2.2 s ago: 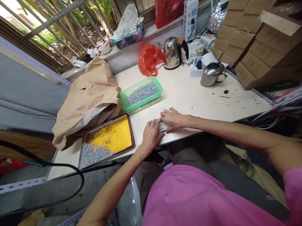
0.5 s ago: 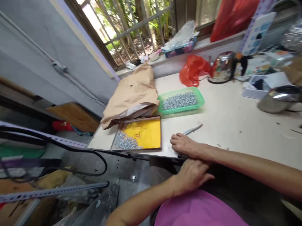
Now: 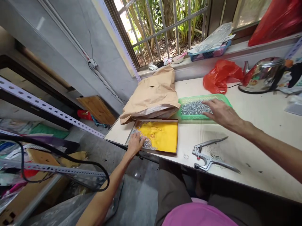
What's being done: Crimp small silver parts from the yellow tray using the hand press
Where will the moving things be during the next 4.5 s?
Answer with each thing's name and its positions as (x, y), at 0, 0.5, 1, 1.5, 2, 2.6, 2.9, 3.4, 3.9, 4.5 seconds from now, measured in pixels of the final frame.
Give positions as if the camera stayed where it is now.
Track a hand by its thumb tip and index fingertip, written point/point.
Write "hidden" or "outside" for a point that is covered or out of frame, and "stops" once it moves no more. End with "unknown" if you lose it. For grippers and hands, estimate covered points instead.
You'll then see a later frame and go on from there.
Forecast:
left hand: (146, 138)/(142, 134) (169, 139)/(165, 131) (158, 135)/(159, 134) (161, 130)/(160, 132) (162, 133)/(162, 133) (162, 138)/(162, 139) (165, 138)/(164, 140) (158, 138)/(159, 136) (151, 136)/(153, 134) (159, 137)/(158, 139)
right hand: (203, 113)/(200, 107) (204, 141)/(199, 132) (219, 158)/(214, 154) (192, 142)/(187, 141) (161, 134)/(163, 137) (166, 134)/(165, 133) (163, 135)/(163, 136) (163, 130)/(161, 130) (158, 131)/(157, 132) (157, 140)/(160, 141)

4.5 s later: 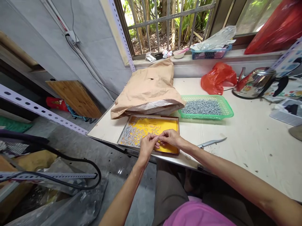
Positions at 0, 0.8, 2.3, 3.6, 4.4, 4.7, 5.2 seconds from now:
left hand: (160, 136)/(158, 138) (146, 139)/(148, 141) (148, 142)/(149, 140) (146, 141)/(147, 142) (143, 139)/(144, 139) (144, 144)/(143, 143) (147, 138)/(148, 138)
right hand: (157, 139)/(159, 141) (158, 142)/(158, 141) (153, 141)/(151, 142) (159, 137)/(157, 135) (156, 138)/(153, 137) (147, 144)/(147, 144) (159, 136)/(158, 137)

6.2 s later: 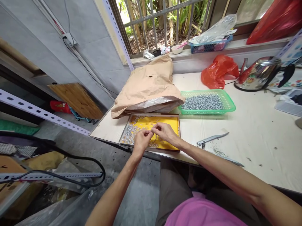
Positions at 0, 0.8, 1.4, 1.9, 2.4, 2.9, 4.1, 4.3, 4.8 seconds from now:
left hand: (154, 132)/(153, 135) (145, 139)/(146, 139) (152, 133)/(151, 137) (141, 139)/(141, 140) (143, 136)/(143, 138) (146, 132)/(146, 135) (135, 139)/(133, 142) (139, 142)/(136, 144) (147, 132)/(143, 133)
right hand: (153, 130)/(153, 131) (155, 133)/(153, 133) (151, 131)/(152, 133) (156, 138)/(153, 138) (151, 134)/(151, 135) (152, 130)/(151, 128) (152, 139)/(153, 140) (154, 138)/(154, 138) (146, 135)/(146, 135)

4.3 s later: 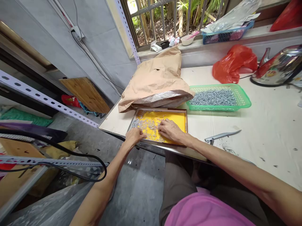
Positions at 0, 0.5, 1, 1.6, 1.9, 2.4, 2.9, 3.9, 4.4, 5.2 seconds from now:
left hand: (145, 136)/(142, 137) (153, 126)/(149, 126) (157, 126)/(154, 126) (159, 127)/(158, 127) (159, 126)/(159, 129) (161, 126)/(163, 130) (142, 131)/(146, 127) (151, 128)/(151, 128) (160, 130)/(158, 134) (143, 125)/(145, 126)
right hand: (160, 132)/(160, 132) (152, 129)/(152, 129) (154, 126)/(159, 131) (157, 127)/(162, 131) (160, 127)/(164, 132) (163, 124)/(165, 130) (165, 132)/(162, 128) (163, 131)/(161, 131) (157, 127)/(158, 132) (171, 131)/(167, 127)

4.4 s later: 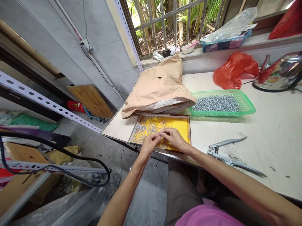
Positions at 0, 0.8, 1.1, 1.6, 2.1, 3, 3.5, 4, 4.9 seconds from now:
left hand: (163, 136)/(161, 140) (146, 131)/(148, 131) (145, 141)/(144, 142) (151, 135)/(151, 136) (143, 142)/(143, 140) (149, 137)/(150, 139) (147, 137)/(148, 139) (149, 138)/(149, 138) (177, 138)/(174, 139)
right hand: (160, 133)/(161, 138) (174, 137)/(170, 133) (174, 138)/(169, 135) (163, 136)/(160, 133) (169, 139)/(165, 138) (174, 139)/(170, 139) (194, 139)/(189, 137) (247, 142)/(240, 136) (208, 140)/(202, 136)

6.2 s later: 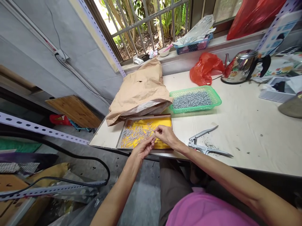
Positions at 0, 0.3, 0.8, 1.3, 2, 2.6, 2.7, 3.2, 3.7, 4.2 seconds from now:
pinch of small silver parts: (154, 136) (145, 139) (140, 136) (147, 132) (142, 131) (136, 134) (137, 133) (173, 138) (195, 145) (197, 148)
left hand: (154, 136)/(153, 137) (148, 137)/(146, 138) (143, 136)/(141, 135) (148, 133)/(149, 133) (143, 130)/(144, 131) (139, 133)/(138, 132) (139, 133)/(138, 131) (176, 138)/(175, 140) (198, 146)/(194, 151) (201, 149)/(195, 153)
right hand: (157, 133)/(154, 134) (155, 131)/(152, 132) (152, 132)/(150, 134) (145, 134)/(149, 132) (148, 132)/(147, 131) (154, 135)/(150, 136) (153, 136)/(151, 137) (203, 124)/(196, 123) (234, 139)/(223, 136) (228, 148)/(220, 144)

